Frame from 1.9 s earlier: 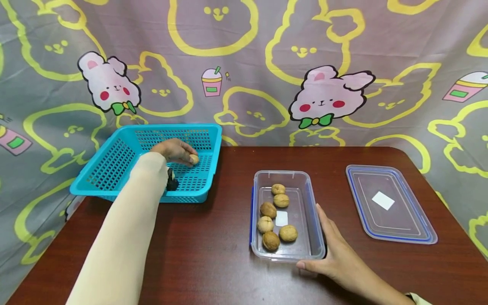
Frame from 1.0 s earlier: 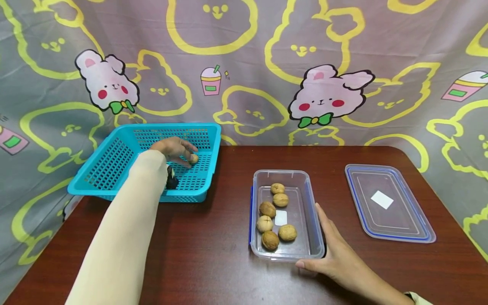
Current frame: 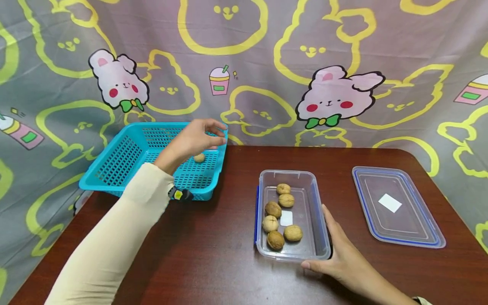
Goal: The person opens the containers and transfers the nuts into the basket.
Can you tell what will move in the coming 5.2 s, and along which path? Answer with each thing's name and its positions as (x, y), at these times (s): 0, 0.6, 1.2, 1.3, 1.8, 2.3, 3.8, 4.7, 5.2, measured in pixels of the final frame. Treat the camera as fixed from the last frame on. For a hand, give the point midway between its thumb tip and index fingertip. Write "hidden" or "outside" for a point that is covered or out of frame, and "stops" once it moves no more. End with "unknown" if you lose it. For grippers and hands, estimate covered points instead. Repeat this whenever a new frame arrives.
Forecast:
light brown walnut: (287, 200) (287, 200) (287, 200) (287, 200) (287, 200) (293, 201) (305, 207) stops
left hand: (226, 135) (255, 168) (282, 189) (284, 190) (288, 191) (295, 195) (308, 210) stops

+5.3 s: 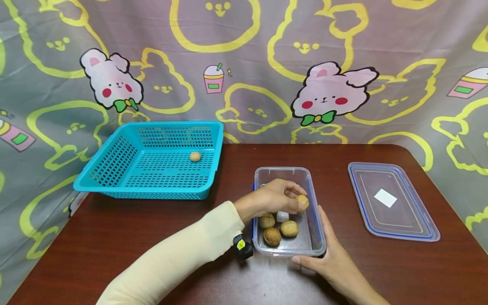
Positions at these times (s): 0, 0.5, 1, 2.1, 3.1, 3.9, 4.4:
light brown walnut: (301, 202) (262, 178) (206, 152) (188, 163) stops
left hand: (306, 202) (265, 176) (208, 149) (190, 161) (190, 161) (193, 133) (231, 156)

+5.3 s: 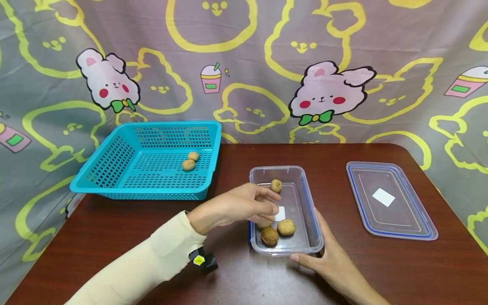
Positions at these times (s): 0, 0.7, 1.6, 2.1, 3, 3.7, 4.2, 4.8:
light brown walnut: (286, 227) (286, 227) (298, 230) (301, 235) (303, 239) (296, 220) (248, 181) (182, 142)
left hand: (279, 206) (288, 214) (299, 226) (302, 233) (306, 241) (297, 221) (249, 178) (182, 138)

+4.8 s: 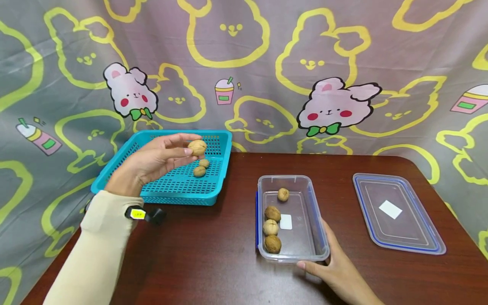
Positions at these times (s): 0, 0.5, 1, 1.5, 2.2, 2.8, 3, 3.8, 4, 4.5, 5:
light brown walnut: (197, 148) (177, 139) (182, 144) (184, 160) (186, 167) stops
left hand: (197, 144) (176, 135) (181, 140) (182, 156) (185, 163) (182, 153) (186, 148) (221, 158) (231, 168) (264, 188) (284, 198)

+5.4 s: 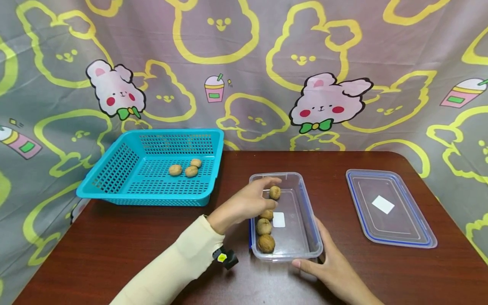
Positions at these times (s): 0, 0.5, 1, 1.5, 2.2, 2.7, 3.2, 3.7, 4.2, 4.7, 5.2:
dark brown walnut: (266, 213) (276, 210) (285, 214) (292, 219) (297, 224) (299, 225) (297, 215) (271, 200) (222, 179) (187, 171) (181, 172)
left hand: (280, 194) (285, 200) (292, 207) (297, 212) (302, 220) (303, 224) (302, 218) (276, 200) (224, 177) (189, 169) (183, 171)

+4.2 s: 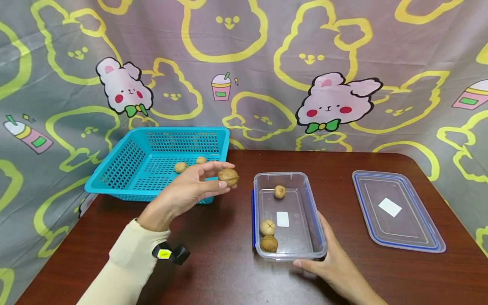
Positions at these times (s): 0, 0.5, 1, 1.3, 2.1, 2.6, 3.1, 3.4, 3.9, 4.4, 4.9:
dark brown walnut: (228, 177) (193, 169) (187, 170) (186, 173) (187, 180) stops
left hand: (230, 176) (195, 167) (188, 169) (187, 174) (186, 179) (185, 177) (175, 166) (177, 155) (216, 163) (256, 180) (274, 187)

